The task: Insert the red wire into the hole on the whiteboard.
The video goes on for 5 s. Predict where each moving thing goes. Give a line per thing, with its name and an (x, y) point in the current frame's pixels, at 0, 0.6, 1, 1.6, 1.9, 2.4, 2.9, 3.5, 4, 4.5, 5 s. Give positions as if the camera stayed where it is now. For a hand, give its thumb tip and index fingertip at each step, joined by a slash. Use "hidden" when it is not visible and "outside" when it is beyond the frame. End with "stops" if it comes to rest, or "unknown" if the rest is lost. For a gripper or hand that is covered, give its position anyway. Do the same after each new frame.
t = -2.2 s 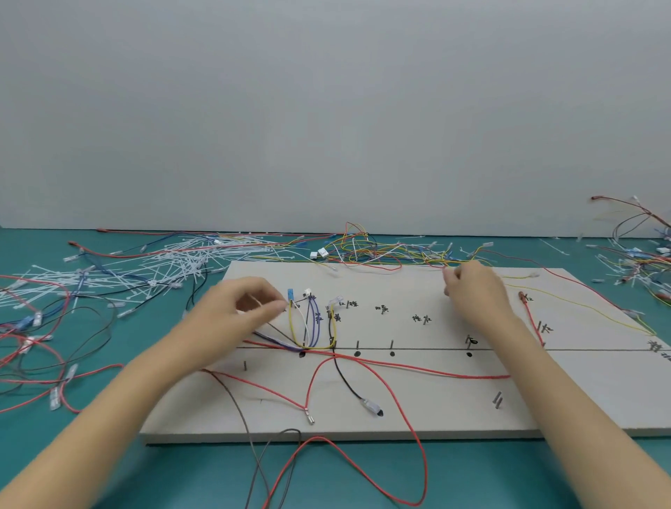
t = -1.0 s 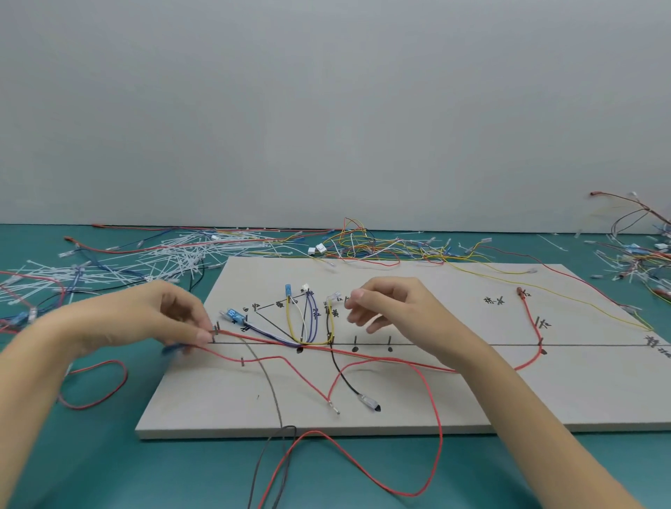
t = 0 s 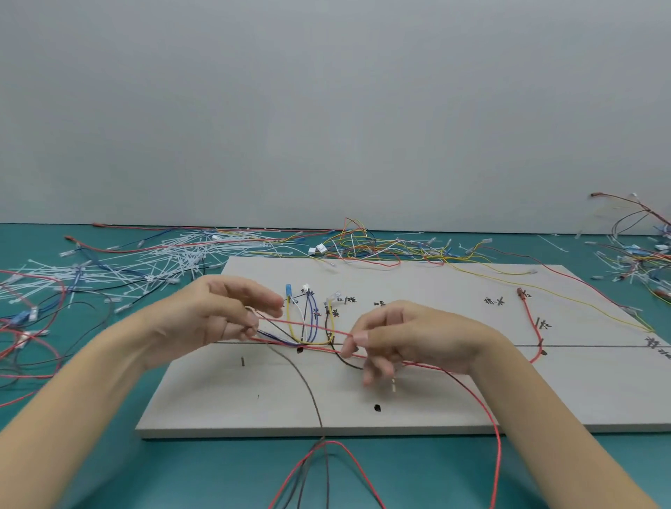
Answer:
red wire with brown end leads: (451, 376) (466, 372) (466, 372) (468, 373) (462, 374) (462, 374) (464, 376) (463, 376) (461, 374) (460, 375) (467, 377)
left hand: (251, 334)/(279, 312) (232, 363)/(241, 353) (253, 369)/(252, 359) (256, 364)/(253, 363) (257, 364)/(258, 360) (335, 327)/(339, 309) (342, 336)/(340, 293) (355, 333)/(352, 325) (286, 317)/(277, 330) (298, 332)/(307, 331) (300, 347)/(323, 346)
right hand: (352, 337)/(342, 354) (373, 338)/(372, 346) (376, 332)/(376, 337) (384, 327)/(382, 329) (382, 329)/(379, 331) (383, 336)/(383, 340) (383, 338)/(383, 341) (382, 336)/(382, 338) (382, 315)/(380, 316) (378, 316)/(376, 317) (380, 334)/(380, 334)

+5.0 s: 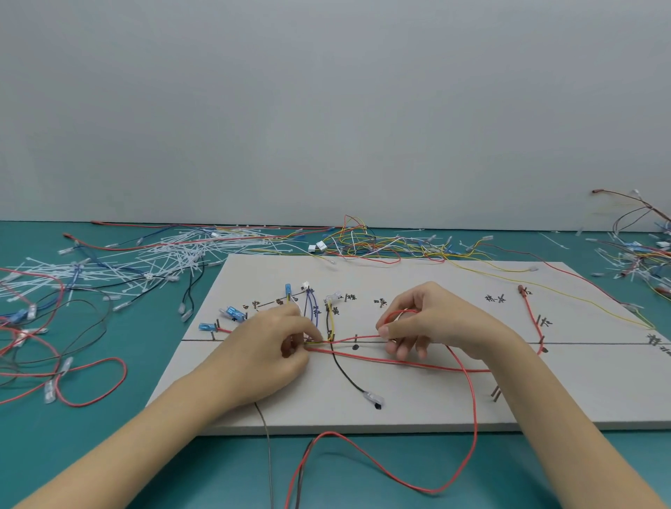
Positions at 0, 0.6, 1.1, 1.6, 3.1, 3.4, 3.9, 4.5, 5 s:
red wire with brown end leads: (468, 375) (452, 373) (445, 376) (447, 377) (420, 373) (399, 368) (392, 373) (359, 440) (361, 440)
left hand: (299, 344)/(323, 344) (339, 336)/(335, 315) (335, 332)/(352, 313) (336, 333)/(350, 301) (338, 338)/(339, 298) (338, 338)/(337, 300) (335, 338)/(324, 282) (314, 329)/(329, 312) (319, 310)/(336, 306)
right hand: (380, 332)/(380, 332) (372, 306)/(368, 308) (367, 300)/(362, 299) (369, 301)/(364, 301) (348, 296)/(345, 298) (339, 297)/(335, 296) (331, 289)/(330, 287) (308, 315)/(304, 290) (318, 331)/(306, 317)

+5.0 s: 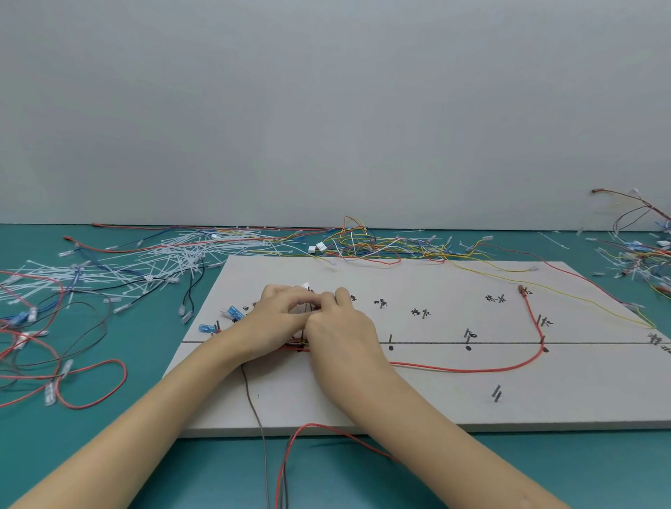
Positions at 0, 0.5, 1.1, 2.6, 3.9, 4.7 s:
red wire with brown end leads: (362, 441) (375, 439) (383, 344) (396, 344) (398, 346) (397, 349)
left hand: (319, 311)/(337, 307) (330, 326)/(338, 296) (342, 340)/(340, 332) (341, 340)/(338, 337) (337, 334)/(334, 338) (337, 334)/(334, 340)
right hand: (318, 332)/(306, 318) (342, 336)/(343, 348) (386, 343)/(390, 354) (490, 340)/(498, 335) (483, 335)/(527, 325) (477, 325)/(514, 314)

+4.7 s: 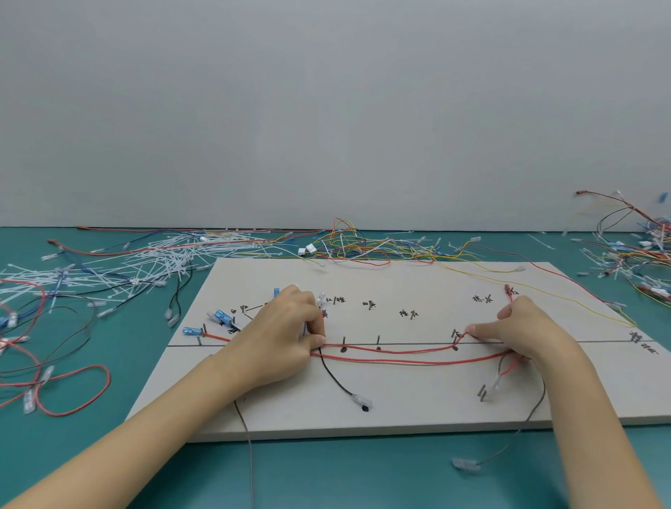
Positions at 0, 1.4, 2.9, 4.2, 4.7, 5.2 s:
red wire with brown end leads: (386, 351) (342, 338) (310, 337) (310, 338) (310, 338) (297, 339)
white wiring board with pegs: (393, 339) (341, 332) stops
left hand: (325, 336)/(322, 342) (342, 316)/(353, 308) (459, 327)/(453, 329) (469, 311)/(456, 310) (393, 238)/(421, 247) (404, 250)/(417, 257)
right hand: (465, 326)/(501, 314) (459, 336)/(445, 316) (479, 300)/(453, 298) (471, 302)/(451, 293) (458, 306)/(442, 303) (440, 305)/(439, 307)

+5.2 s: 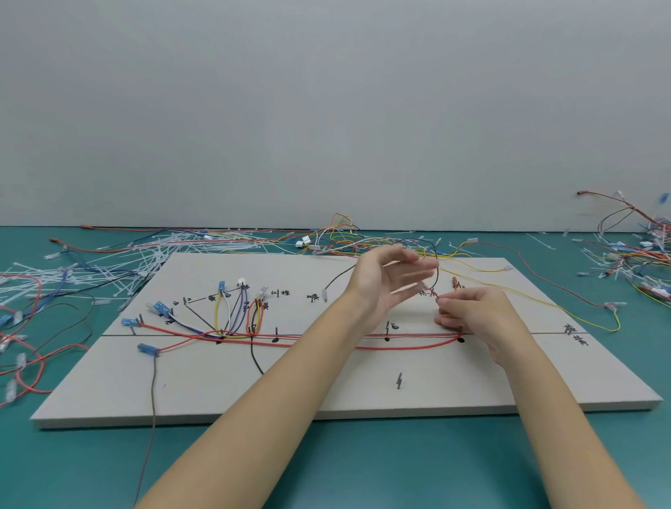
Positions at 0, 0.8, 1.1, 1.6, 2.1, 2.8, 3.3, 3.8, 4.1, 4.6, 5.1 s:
red wire with brown end leads: (299, 337) (303, 336) (308, 336) (310, 336) (300, 336) (312, 336) (339, 336) (310, 336) stops
left hand: (405, 249)/(417, 256) (411, 274)/(415, 264) (430, 289)/(435, 279) (426, 290)/(435, 293) (418, 264)/(412, 283) (406, 264)/(406, 281) (418, 266)/(395, 294) (413, 284)/(414, 279) (401, 284)/(408, 278) (399, 293)/(408, 292) (404, 291)/(414, 290)
right hand: (440, 304)/(439, 306) (443, 300)/(441, 302) (440, 302)/(437, 305) (437, 303)/(432, 305) (439, 301)/(436, 306) (442, 299)/(436, 305) (443, 300)/(439, 306) (448, 294)/(438, 303) (452, 290)/(444, 294) (452, 294)/(444, 296) (458, 296)/(449, 295)

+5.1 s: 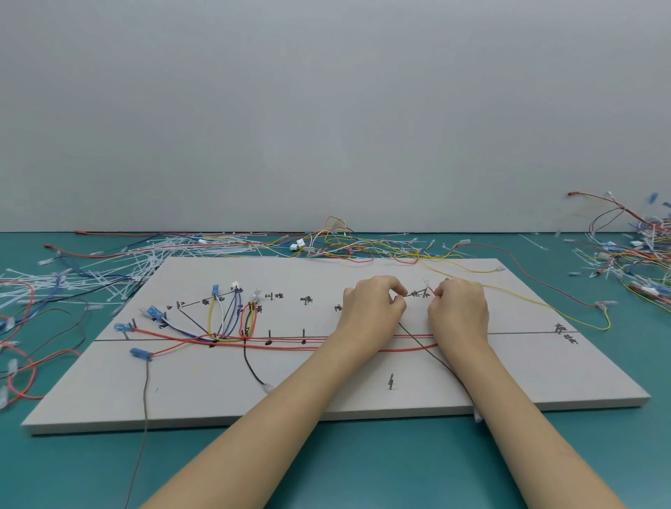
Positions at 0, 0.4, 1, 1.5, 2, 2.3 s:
left hand: (396, 293)/(406, 291) (384, 286)/(396, 289) (415, 322)/(420, 336) (474, 351)/(479, 367) (420, 318)/(436, 307) (437, 320)/(446, 311)
right hand: (450, 297)/(442, 296) (444, 299)/(426, 292) (438, 292)/(429, 300) (435, 320)/(423, 321) (440, 315)/(431, 304) (445, 319)/(436, 305)

